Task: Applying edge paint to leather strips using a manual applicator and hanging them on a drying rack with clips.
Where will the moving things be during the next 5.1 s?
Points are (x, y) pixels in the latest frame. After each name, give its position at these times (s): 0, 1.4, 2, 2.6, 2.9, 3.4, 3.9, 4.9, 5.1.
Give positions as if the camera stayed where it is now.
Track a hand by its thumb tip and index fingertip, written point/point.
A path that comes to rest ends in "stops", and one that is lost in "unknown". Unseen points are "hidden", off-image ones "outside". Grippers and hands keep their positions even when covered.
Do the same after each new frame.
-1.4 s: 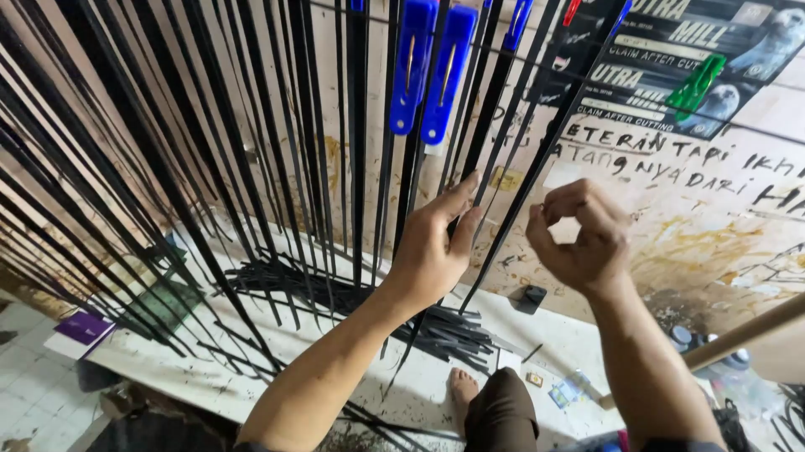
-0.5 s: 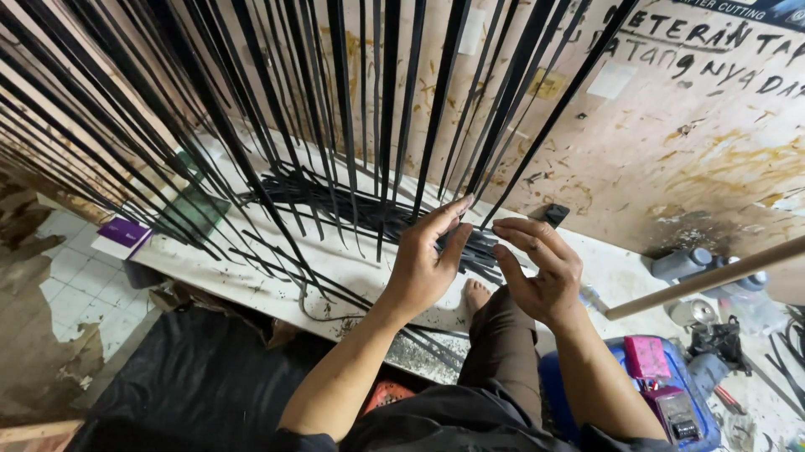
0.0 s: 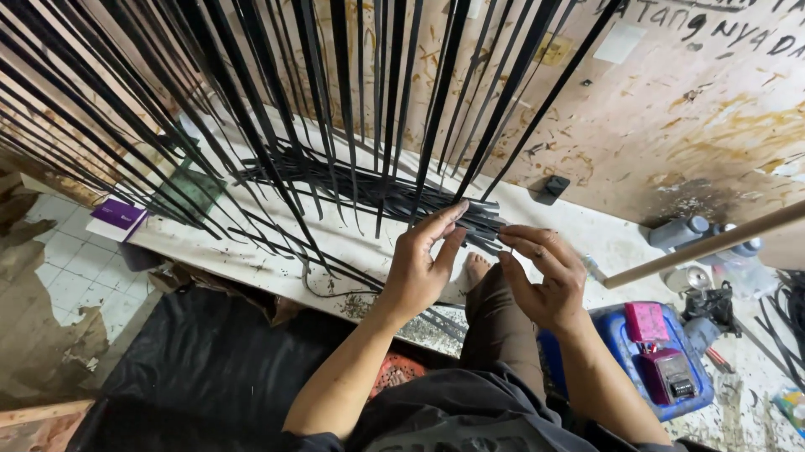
left hand: (464, 231)/(470, 203) (458, 300)/(460, 279) (498, 391)/(497, 372) (516, 424)/(515, 404) (508, 423)/(507, 402) (459, 407)/(458, 385) (422, 412)/(425, 391) (490, 399)/(494, 395) (541, 386)/(545, 382)
right hand: (502, 246)/(499, 240) (460, 317)/(469, 320) (503, 416)/(520, 426) (520, 448)/outside (513, 445)/(524, 450) (462, 425)/(473, 427) (421, 430)/(431, 435) (501, 408)/(506, 419) (548, 398)/(551, 402)

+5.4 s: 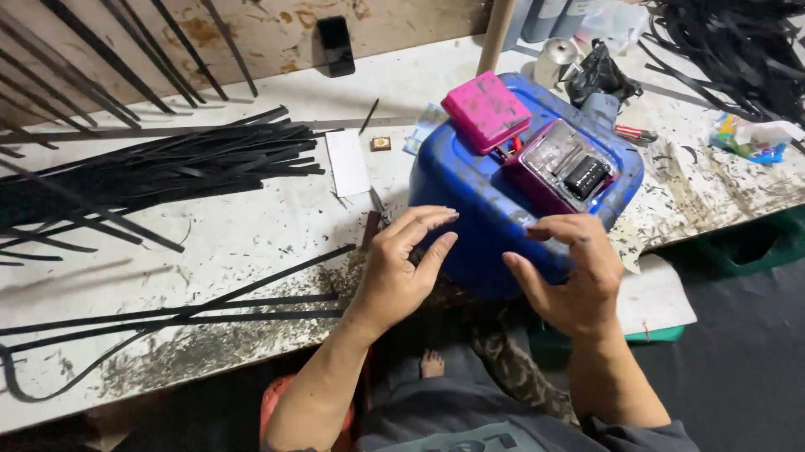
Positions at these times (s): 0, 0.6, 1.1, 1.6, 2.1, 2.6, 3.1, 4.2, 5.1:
bright pink plastic box: (485, 110) (486, 112) (476, 105) (488, 150) (482, 127) (502, 158) (507, 133) hidden hidden
black leather strip: (170, 311) (170, 311) (170, 311) (170, 311) (170, 311) (170, 311) (170, 311) (170, 311) (141, 301)
red clothes clip: (509, 149) (509, 149) (509, 149) (555, 119) (561, 107) stops
left hand: (455, 230)/(459, 217) (493, 174)/(526, 113) (508, 173)/(524, 145) (537, 150)/(545, 117) (489, 139)/(528, 67) (490, 192)/(529, 135) (510, 160)/(535, 104) (286, 225)/(292, 225) (237, 229)/(243, 227)
right hand: (509, 247)/(529, 227) (527, 203)/(586, 111) (529, 197)/(578, 112) (535, 198)/(594, 110) (534, 202)/(588, 117) (535, 208)/(585, 132) (574, 208)/(633, 125) (326, 270)/(339, 264) (311, 271)/(316, 263)

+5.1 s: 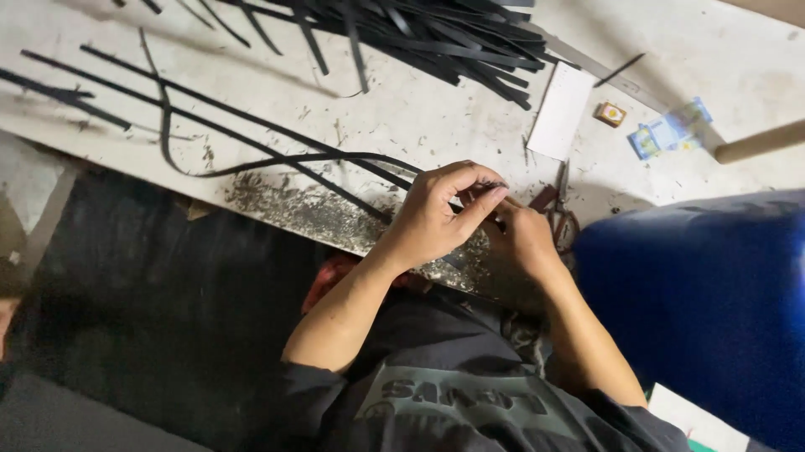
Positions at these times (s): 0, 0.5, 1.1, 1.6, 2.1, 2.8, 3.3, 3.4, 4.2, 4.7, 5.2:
black leather strip: (289, 133) outside hidden hidden hidden hidden hidden hidden hidden hidden hidden
left hand: (507, 192)/(510, 190) (622, 271)/(628, 262) (720, 337)/(738, 329) (709, 334)/(727, 330) outside outside outside outside outside outside outside
right hand: (474, 223)/(482, 217) (647, 290)/(664, 297) (723, 373)/(752, 372) (761, 407)/(798, 418) (719, 386)/(754, 341) (762, 410)/(779, 399) outside outside outside outside outside

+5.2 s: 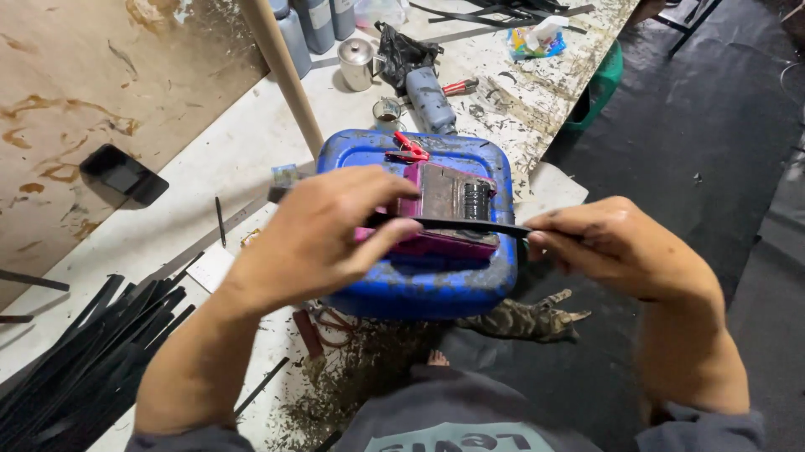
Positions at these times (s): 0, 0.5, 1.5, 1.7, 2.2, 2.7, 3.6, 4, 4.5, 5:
black leather strip: (497, 227) (467, 215) (445, 208) (451, 209) (485, 215) (478, 210) (487, 214) (481, 213) (482, 216) (489, 219)
left hand: (417, 229)/(419, 201) (435, 214)/(427, 210) (406, 203)/(406, 201) (417, 207)/(416, 201) (456, 204)/(442, 206) (468, 205)/(456, 209) (448, 215)/(448, 211) (457, 213)/(457, 215) (454, 216)/(457, 217) (451, 216)/(449, 218)
right hand: (539, 243)/(530, 247) (495, 219)/(486, 213) (476, 214)/(473, 211) (483, 215)/(479, 212) (515, 228)/(517, 226) (489, 215)/(485, 210) (513, 220)/(518, 219) (498, 211)/(497, 216) (501, 216)/(501, 215) (517, 226)/(517, 219)

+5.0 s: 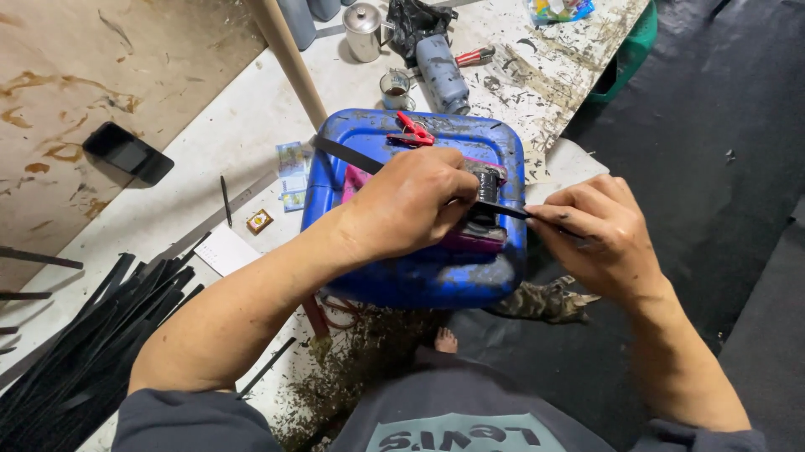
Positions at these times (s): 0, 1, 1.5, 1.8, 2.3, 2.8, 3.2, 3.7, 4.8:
right hand: (531, 218)/(531, 210) (547, 218)/(551, 223) (533, 215)/(537, 219) (522, 219)/(520, 210) (536, 222)/(539, 215) (551, 220)/(554, 223) (515, 210)/(520, 213) (506, 211)/(513, 211) (514, 209)/(516, 212)

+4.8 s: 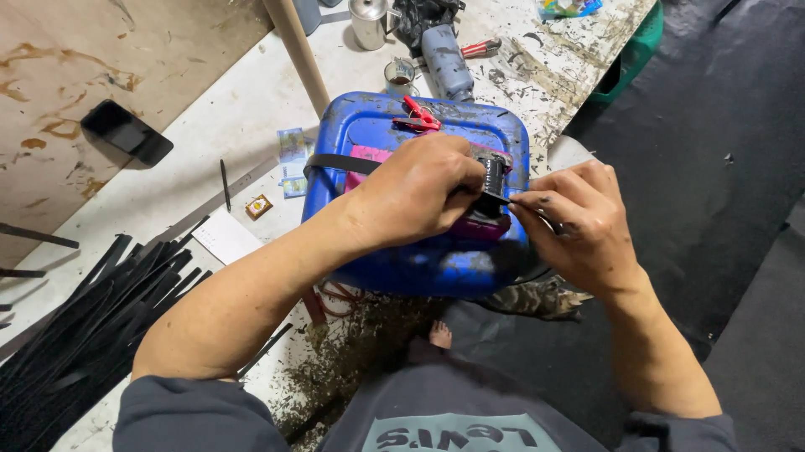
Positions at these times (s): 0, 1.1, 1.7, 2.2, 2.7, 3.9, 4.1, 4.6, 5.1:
left hand: (469, 193)/(467, 200) (461, 195)/(459, 198) (470, 194)/(468, 198) (467, 196)/(461, 196) (463, 178)/(462, 175) (468, 187)/(465, 183) (469, 187)/(459, 185) stops
right hand: (516, 197)/(517, 201) (530, 211)/(538, 205) (525, 203)/(529, 205) (534, 208)/(547, 213) (534, 188)/(547, 196) (506, 190)/(511, 191) (520, 194)/(530, 198) (506, 192)/(514, 192) (523, 201)/(532, 197)

